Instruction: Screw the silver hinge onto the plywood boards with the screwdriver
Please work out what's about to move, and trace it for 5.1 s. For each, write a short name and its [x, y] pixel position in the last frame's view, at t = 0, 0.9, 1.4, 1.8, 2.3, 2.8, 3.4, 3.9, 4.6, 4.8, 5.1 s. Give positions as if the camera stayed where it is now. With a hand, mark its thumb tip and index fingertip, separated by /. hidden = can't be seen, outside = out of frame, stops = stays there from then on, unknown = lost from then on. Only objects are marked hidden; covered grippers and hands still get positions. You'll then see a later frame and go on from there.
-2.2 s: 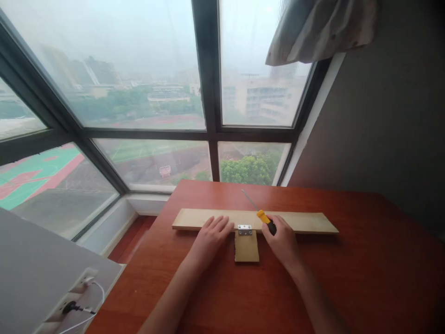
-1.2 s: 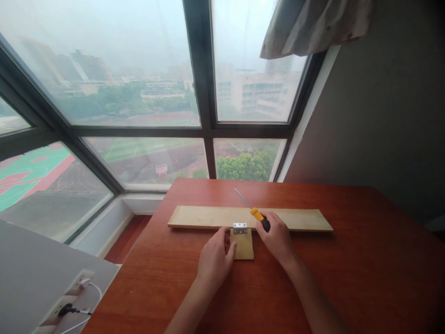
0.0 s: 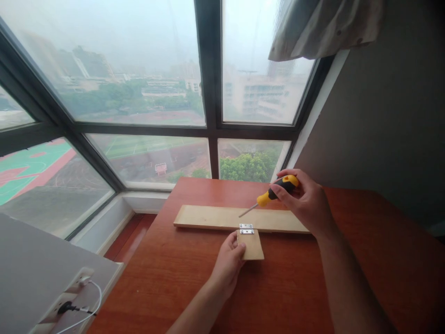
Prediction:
yellow and black screwdriver: [266, 198] [256, 208] [253, 210] [252, 215] [252, 215] [250, 215] [252, 216] stops
right hand: [274, 188]/[278, 178] [255, 196]/[260, 192] [252, 202]/[254, 193] [256, 212]/[247, 193] [257, 211]/[248, 192] [255, 212]/[248, 192] [251, 208]/[253, 200] [253, 207]/[252, 191] [255, 204]/[255, 192] [259, 211]/[253, 192] [257, 206]/[253, 193]

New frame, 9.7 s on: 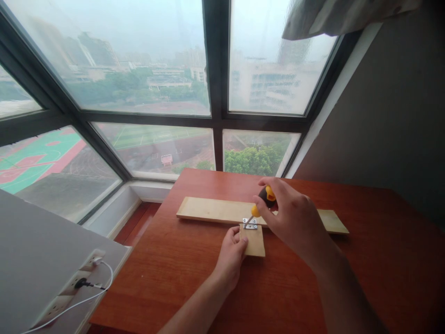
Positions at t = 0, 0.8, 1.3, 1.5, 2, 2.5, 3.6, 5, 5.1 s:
right hand: [260, 198]/[260, 188] [256, 202]/[258, 184] [257, 198]/[260, 181] [263, 202]/[260, 178] [260, 199]/[260, 179] [256, 198]/[259, 178] [263, 199]/[261, 180] [263, 202]/[261, 176] [259, 200]/[261, 176]

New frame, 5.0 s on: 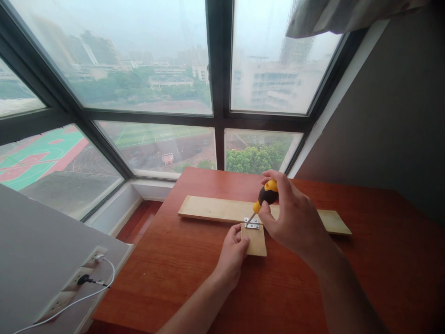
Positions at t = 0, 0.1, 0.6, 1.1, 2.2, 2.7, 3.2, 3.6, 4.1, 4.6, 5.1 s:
yellow and black screwdriver: [259, 204] [259, 204] [259, 205] [260, 205] [260, 205] [260, 203] [282, 207] [280, 232] stops
small plywood board with silver hinge: [254, 239] [254, 239] [254, 239] [254, 239] [254, 239] [254, 239] [254, 239] [254, 244] [254, 247] stops
right hand: [265, 201]/[263, 176] [261, 199]/[264, 176] [259, 196]/[264, 178] [260, 195]/[265, 181] [267, 200]/[265, 179] [267, 196]/[266, 177] [286, 199]/[283, 165] [247, 215]/[253, 222] [245, 219]/[251, 223] [248, 227]/[245, 223] [247, 228]/[244, 225]

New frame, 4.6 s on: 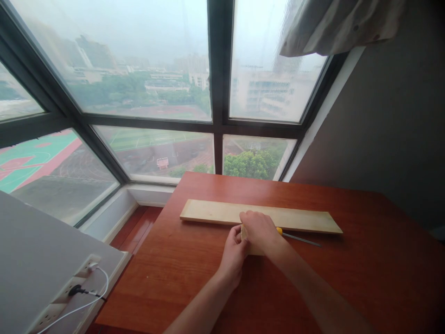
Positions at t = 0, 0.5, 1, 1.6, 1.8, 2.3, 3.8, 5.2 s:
yellow and black screwdriver: [280, 230] [279, 231] [279, 234] [279, 232] [280, 231] [284, 235] [307, 251] [282, 212]
right hand: [247, 229]/[245, 225] [247, 230]/[244, 228] [247, 228]/[244, 225] [247, 232]/[244, 229] [247, 232]/[244, 228] [246, 226]/[250, 227] [301, 251]/[301, 254] [289, 198]/[292, 193]

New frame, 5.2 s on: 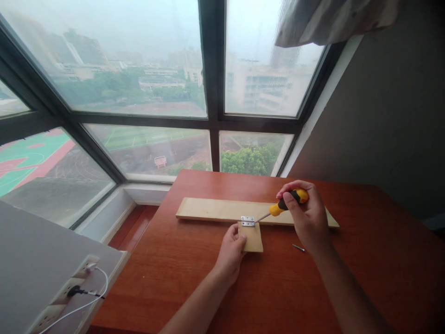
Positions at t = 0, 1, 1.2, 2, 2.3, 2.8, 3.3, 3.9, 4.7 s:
yellow and black screwdriver: [278, 208] [269, 208] [275, 209] [274, 211] [272, 211] [273, 211] [272, 212] [274, 210] [272, 203]
right hand: [286, 194]/[288, 188] [269, 200]/[273, 186] [282, 203]/[278, 186] [282, 204]/[278, 195] [279, 203]/[278, 196] [278, 206]/[276, 190] [279, 209]/[275, 197] [276, 203]/[278, 195] [273, 193]/[276, 181]

